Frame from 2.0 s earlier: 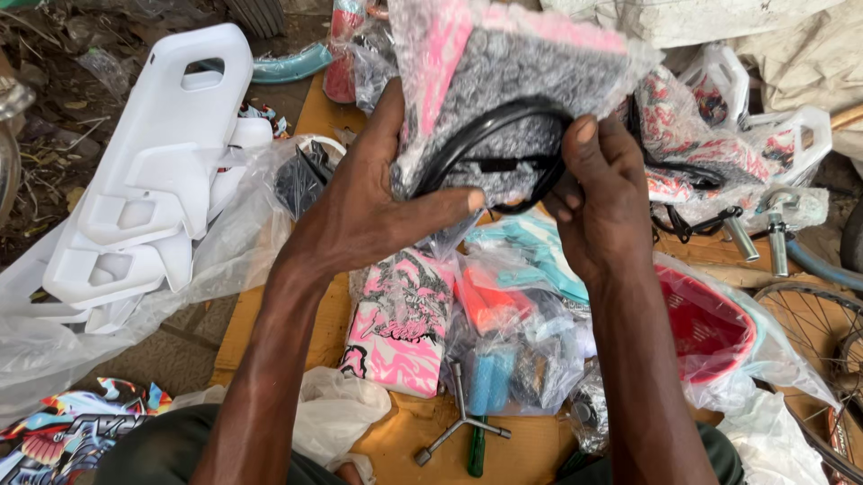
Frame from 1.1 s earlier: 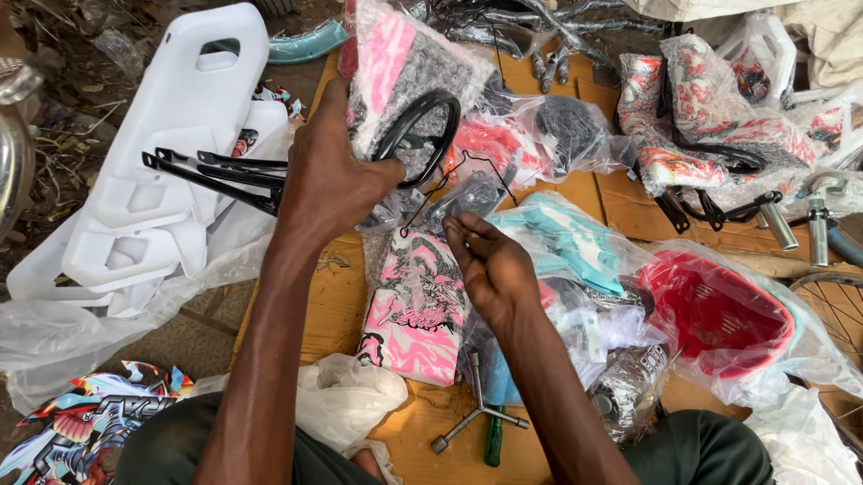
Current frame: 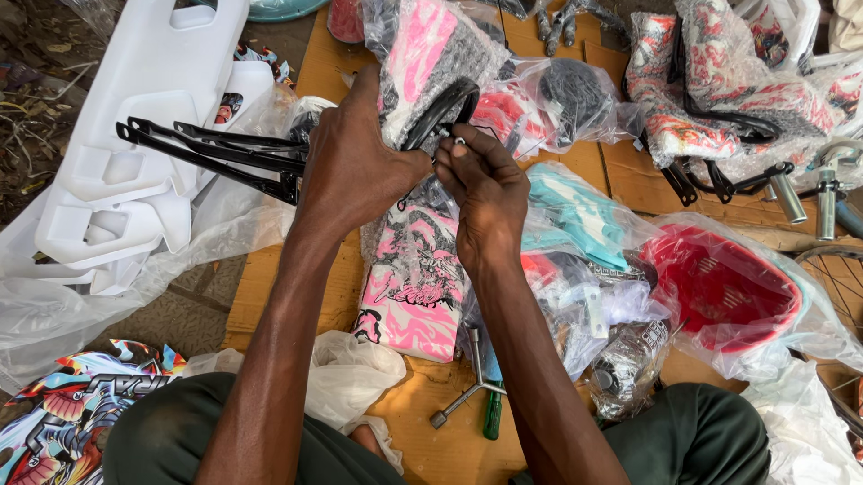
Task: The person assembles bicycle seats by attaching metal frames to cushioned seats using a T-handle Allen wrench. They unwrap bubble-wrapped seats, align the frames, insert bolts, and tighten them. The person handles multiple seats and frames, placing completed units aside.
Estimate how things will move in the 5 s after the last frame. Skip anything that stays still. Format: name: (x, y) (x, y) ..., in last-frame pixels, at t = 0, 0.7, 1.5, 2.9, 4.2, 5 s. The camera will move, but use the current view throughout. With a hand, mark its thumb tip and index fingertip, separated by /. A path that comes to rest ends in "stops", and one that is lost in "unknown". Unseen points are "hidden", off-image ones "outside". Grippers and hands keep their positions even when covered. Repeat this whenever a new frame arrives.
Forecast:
bubble-wrapped pink backrest on black metal frame: (425, 84) (443, 80) (437, 81) (431, 83) (435, 87) (431, 91)
left hand: (422, 154)/(387, 102) (433, 153)/(409, 93) (428, 153)/(391, 87) (434, 152)/(394, 96) (424, 163)/(401, 96) (438, 171)/(402, 95)
right hand: (458, 148)/(459, 132) (455, 134)/(456, 132) (450, 137)/(454, 132) (431, 150)/(442, 178) (448, 134)/(450, 143) (441, 159)/(442, 142)

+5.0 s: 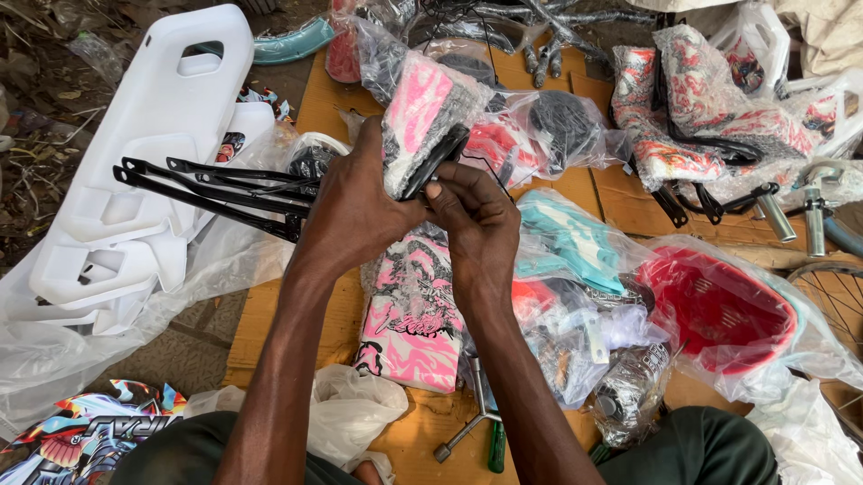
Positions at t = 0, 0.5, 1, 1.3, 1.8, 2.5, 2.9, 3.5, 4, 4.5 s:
bubble-wrapped pink backrest on black metal frame: (423, 128) (422, 125) (423, 125) (422, 125) (423, 126) (416, 126) (408, 134) (370, 127) (275, 41) (397, 121)
Y-shaped metal socket wrench: (481, 414) (481, 414) (481, 414) (481, 414) (481, 414) (481, 414) (481, 414) (481, 414) (486, 339) (492, 233)
left hand: (432, 202)/(396, 131) (418, 204)/(390, 137) (421, 205)/(390, 135) (416, 203)/(390, 142) (412, 208)/(386, 134) (406, 208)/(384, 138) (398, 207)/(372, 134) (351, 189)/(323, 90) (287, 153)/(247, 39) (395, 191)/(358, 94)
right hand: (435, 190)/(435, 174) (431, 186)/(432, 174) (443, 168)/(432, 187) (427, 188)/(430, 177) (427, 205)/(428, 196) (420, 196)/(426, 184) (414, 183)/(420, 182) (455, 382)/(450, 377) (468, 416)/(464, 415) (479, 244)/(483, 231)

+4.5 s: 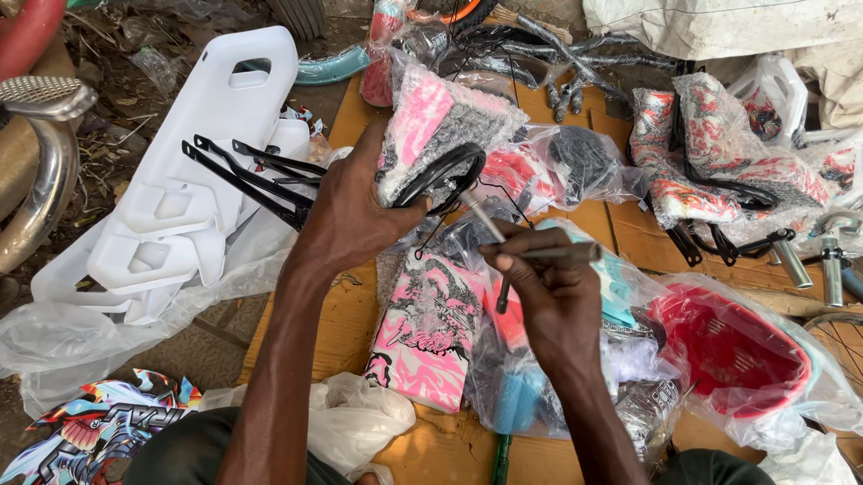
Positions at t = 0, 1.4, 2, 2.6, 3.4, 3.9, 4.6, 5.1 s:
Y-shaped metal socket wrench: (515, 252) (481, 229) (470, 233) (470, 224) (469, 228) (470, 227) (482, 240) (496, 232)
left hand: (427, 205)/(400, 114) (429, 198)/(404, 122) (420, 196)/(402, 136) (419, 197)/(396, 135) (420, 197)/(402, 136) (419, 196)/(400, 136) (416, 201)/(396, 129) (410, 198)/(394, 147)
right hand: (502, 261)/(507, 249) (487, 242)/(503, 221) (486, 227)/(475, 253) (490, 207)/(452, 251) (497, 208)/(452, 245) (459, 249)/(474, 204) (481, 228)/(467, 230) (483, 226)/(483, 218)

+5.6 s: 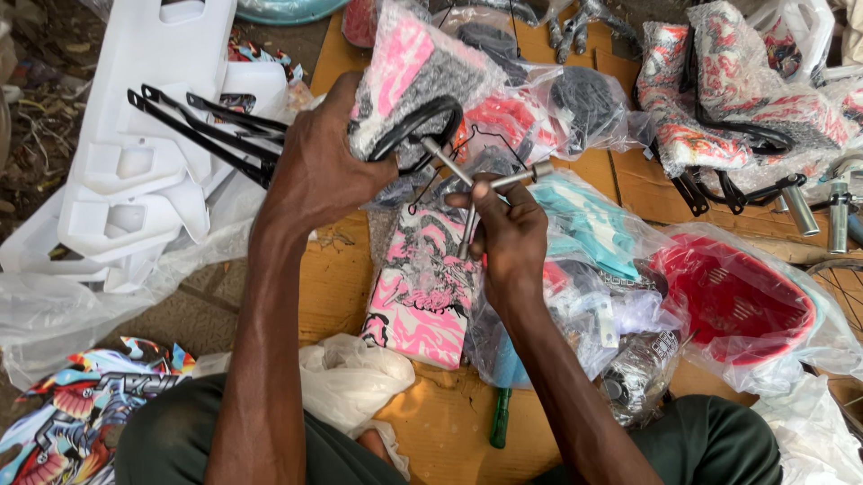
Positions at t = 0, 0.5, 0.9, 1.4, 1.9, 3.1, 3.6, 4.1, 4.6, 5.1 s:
bubble-wrapped pink backrest on black metal frame: (411, 88) (407, 95) (405, 94) (404, 93) (394, 96) (395, 97) (398, 94) (401, 100) (406, 110) (398, 107)
Y-shaped metal socket wrench: (477, 189) (477, 183) (474, 186) (467, 189) (460, 203) (450, 197) (444, 189) (449, 197) (443, 206) (426, 212)
left hand: (395, 162)/(376, 99) (387, 162)/(367, 103) (387, 163)/(366, 87) (383, 167)/(365, 93) (374, 165)/(353, 90) (376, 167)/(350, 89) (384, 166)/(357, 99) (378, 168)/(355, 108) (378, 181)/(355, 102) (379, 178)/(355, 114)
right hand: (479, 187)/(485, 180) (475, 193)/(476, 171) (479, 179)/(492, 186) (471, 205)/(467, 181) (468, 185)/(458, 191) (453, 188)/(430, 148) (448, 166)/(430, 162) (443, 184)/(436, 145) (442, 167)/(421, 173) (409, 200)/(415, 174)

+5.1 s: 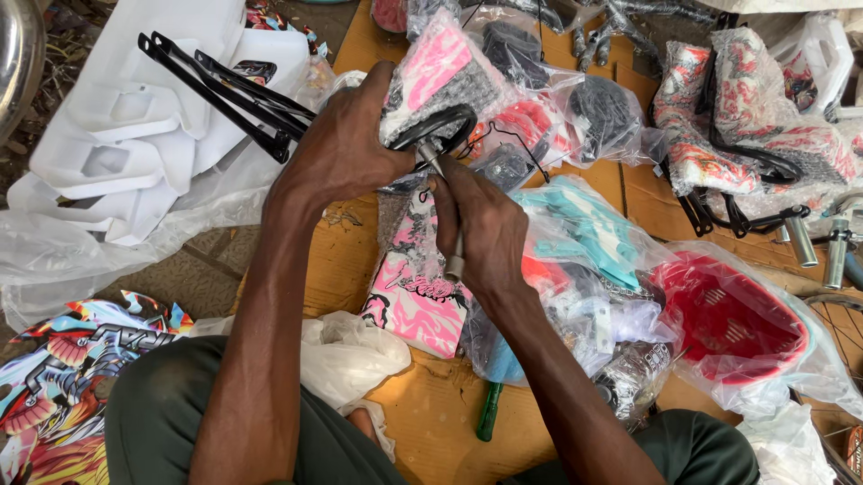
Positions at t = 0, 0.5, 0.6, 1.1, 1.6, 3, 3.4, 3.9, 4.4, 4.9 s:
bubble-wrapped pink backrest on black metal frame: (437, 88) (438, 89) (435, 90) (435, 93) (439, 104) (435, 94) (439, 95) (240, 5) (171, 21) (392, 72)
Y-shaped metal socket wrench: (452, 195) (451, 198) (448, 194) (446, 195) (445, 211) (469, 195) (460, 215) (441, 249) stops
left hand: (409, 156)/(392, 90) (402, 159)/(393, 96) (401, 159)/(392, 93) (403, 160)/(396, 97) (406, 165)/(405, 100) (405, 161)/(396, 111) (401, 159)/(402, 86) (256, 33)/(228, 7) (96, 16)/(141, 57) (350, 98)/(378, 89)
right hand: (437, 182)/(446, 156) (443, 191)/(442, 147) (435, 192)/(441, 155) (434, 184)/(440, 160) (451, 172)/(433, 187) (450, 167)/(446, 186) (463, 172)/(456, 181) (464, 268)/(448, 223) (558, 128)/(485, 133) (734, 38)/(726, 28)

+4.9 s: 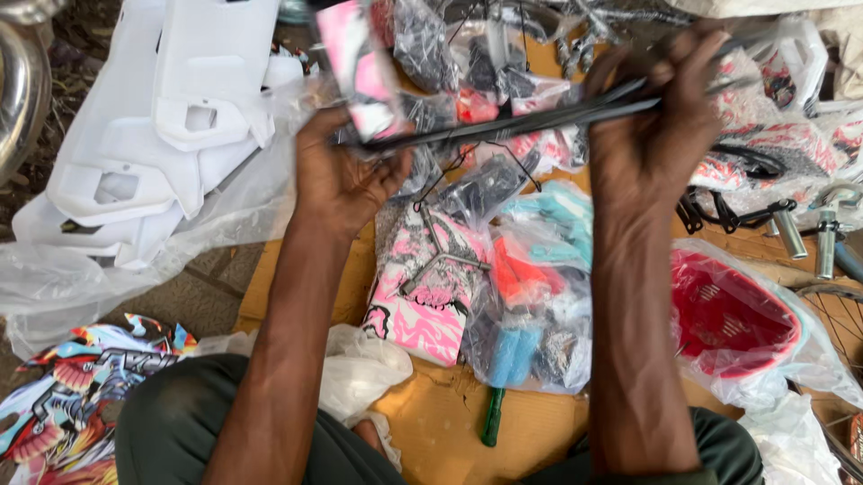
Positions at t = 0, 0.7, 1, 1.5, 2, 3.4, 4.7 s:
bubble-wrapped pink backrest on black metal frame: (378, 88) (439, 90) (444, 101) (441, 103) (453, 103) (429, 156) (429, 156)
pink patterned flat seat cushion in bubble wrap: (425, 283) (425, 283) (425, 283) (425, 283) (429, 273) (534, 140) (458, 128)
Y-shaped metal socket wrench: (440, 255) (440, 255) (447, 257) (449, 388) (439, 385) stops
left hand: (338, 113)/(366, 104) (392, 124)/(391, 133) (375, 138)/(377, 138) (360, 134)/(365, 134) (312, 117)/(358, 122) (320, 63)/(388, 111) (453, 155)/(440, 123)
right hand: (696, 46)/(688, 37) (454, 213)/(471, 148) (466, 264)/(467, 222) (468, 379)/(452, 349) (407, 361)/(404, 287) (562, 215)/(531, 204) (472, 235)/(473, 228)

